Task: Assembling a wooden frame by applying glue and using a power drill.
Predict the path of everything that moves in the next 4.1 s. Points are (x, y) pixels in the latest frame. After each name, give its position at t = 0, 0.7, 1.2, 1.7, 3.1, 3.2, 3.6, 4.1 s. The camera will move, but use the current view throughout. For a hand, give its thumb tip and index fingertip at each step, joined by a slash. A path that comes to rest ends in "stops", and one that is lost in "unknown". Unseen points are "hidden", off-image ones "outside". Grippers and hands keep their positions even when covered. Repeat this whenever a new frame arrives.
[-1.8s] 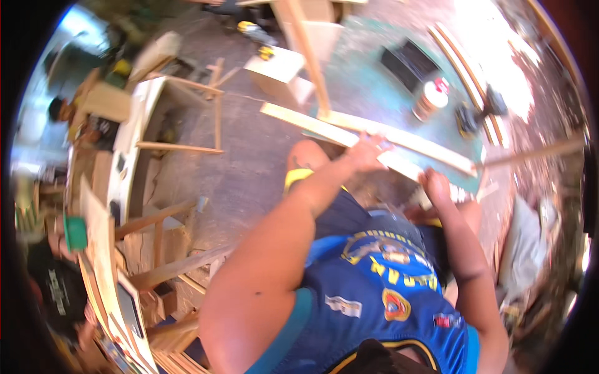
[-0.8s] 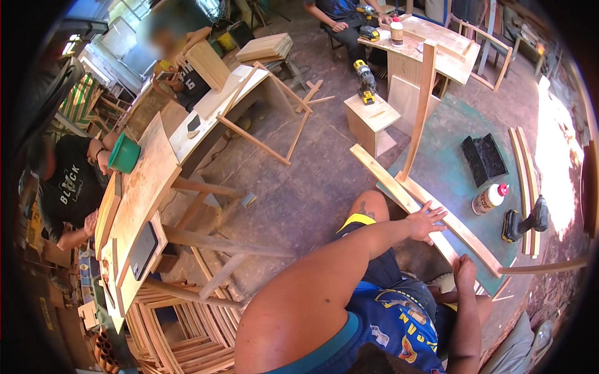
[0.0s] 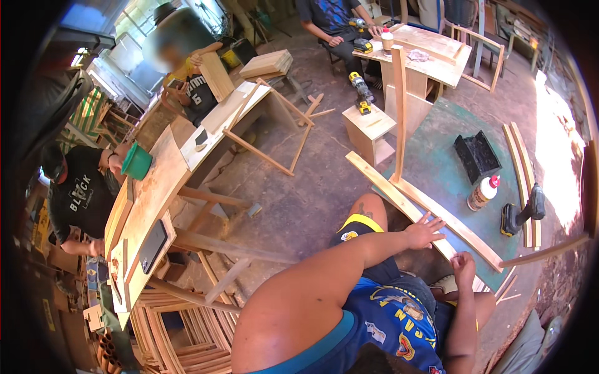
light wooden slat: (405, 206) (397, 199) (403, 201) (392, 197) stops
black and yellow cordless drill: (524, 212) (524, 212) (527, 215) (533, 217) (475, 265) (475, 264) (474, 255) (476, 249)
left hand: (431, 248)/(445, 236) (422, 243)/(432, 228) (423, 245)/(441, 227) (418, 228)/(407, 234) (431, 232)/(432, 233) stops
right hand: (454, 261)/(458, 257) (456, 245)/(470, 236) (524, 206)/(529, 208) (533, 212)/(538, 224) (470, 266)/(475, 258) (469, 265)/(475, 257) (466, 259)/(467, 249) (468, 255)/(470, 254)

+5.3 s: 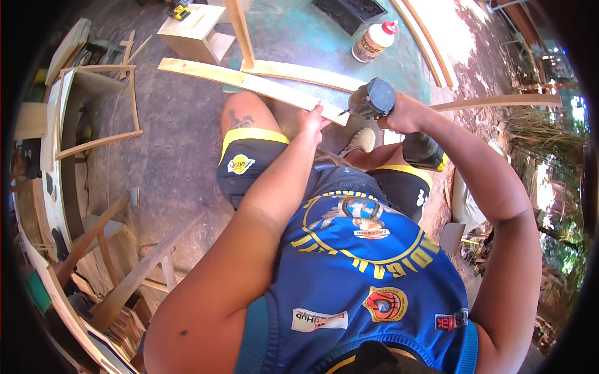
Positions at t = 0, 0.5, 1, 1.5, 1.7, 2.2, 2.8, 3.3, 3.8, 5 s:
light wooden slat: (256, 84) (254, 83) (255, 82) (253, 82) (252, 82) (253, 82) (252, 81) (253, 82) (255, 83) (140, 83)
black and yellow cordless drill: (397, 118) (394, 121) (392, 122) (388, 125) (387, 123) (389, 123) (394, 125) (394, 122) (413, 122) (411, 47)
left hand: (321, 104)/(322, 103) (322, 103)/(322, 102) (323, 103)/(323, 101) (323, 101)/(323, 101) (324, 102)/(323, 101) (326, 103)/(324, 100) (325, 102)/(323, 100) (325, 102)/(324, 100) (326, 104)/(324, 101) (278, 116)/(269, 102)
right hand: (383, 123)/(384, 120) (380, 126)/(379, 120) (378, 127)/(375, 118) (371, 130)/(371, 117) (369, 129)/(371, 117) (371, 126)/(371, 116) (381, 128)/(382, 124) (382, 126)/(384, 120) (401, 124)/(399, 115) (404, 48)/(410, 47)

